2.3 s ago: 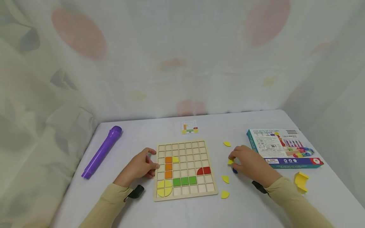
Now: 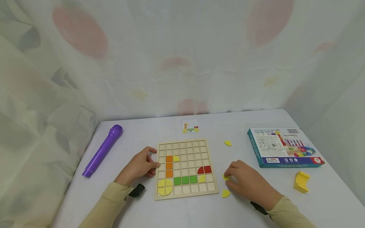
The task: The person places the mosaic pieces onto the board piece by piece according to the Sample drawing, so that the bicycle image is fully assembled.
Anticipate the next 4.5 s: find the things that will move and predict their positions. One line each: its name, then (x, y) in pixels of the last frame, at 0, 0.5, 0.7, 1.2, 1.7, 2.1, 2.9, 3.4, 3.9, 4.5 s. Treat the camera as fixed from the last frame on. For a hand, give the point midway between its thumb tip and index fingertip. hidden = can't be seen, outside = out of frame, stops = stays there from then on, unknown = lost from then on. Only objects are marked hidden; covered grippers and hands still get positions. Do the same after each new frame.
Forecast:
yellow quarter-circle mosaic piece: (226, 193) (226, 193) (226, 193) (223, 191) (222, 189) (217, 182) (209, 178) stops
right hand: (222, 183) (228, 196) (227, 200) (221, 197) (218, 194) (213, 185) (205, 179) (204, 180) (213, 171) (223, 145)

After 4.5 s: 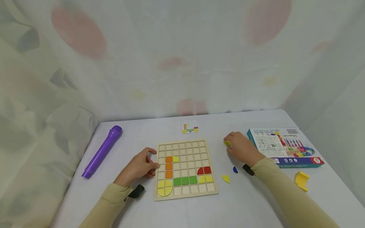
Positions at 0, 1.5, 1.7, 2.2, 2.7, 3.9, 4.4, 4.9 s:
yellow quarter-circle mosaic piece: (228, 144) (204, 185) stops
yellow quarter-circle mosaic piece: (226, 179) hidden hidden hidden hidden (226, 176) (224, 178) (211, 185)
right hand: (222, 146) (202, 188) (200, 190) (198, 190) (199, 188) (225, 179) (219, 182) (207, 188)

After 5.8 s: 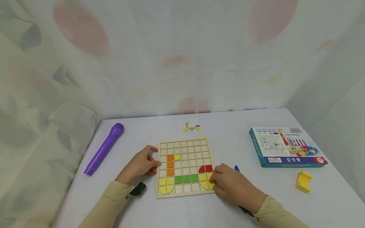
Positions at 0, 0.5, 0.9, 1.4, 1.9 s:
small blue semicircle mosaic piece: (237, 168) (237, 168) (237, 169) (235, 168) (221, 169)
right hand: (209, 186) (217, 179) (233, 173) (230, 171) (218, 171)

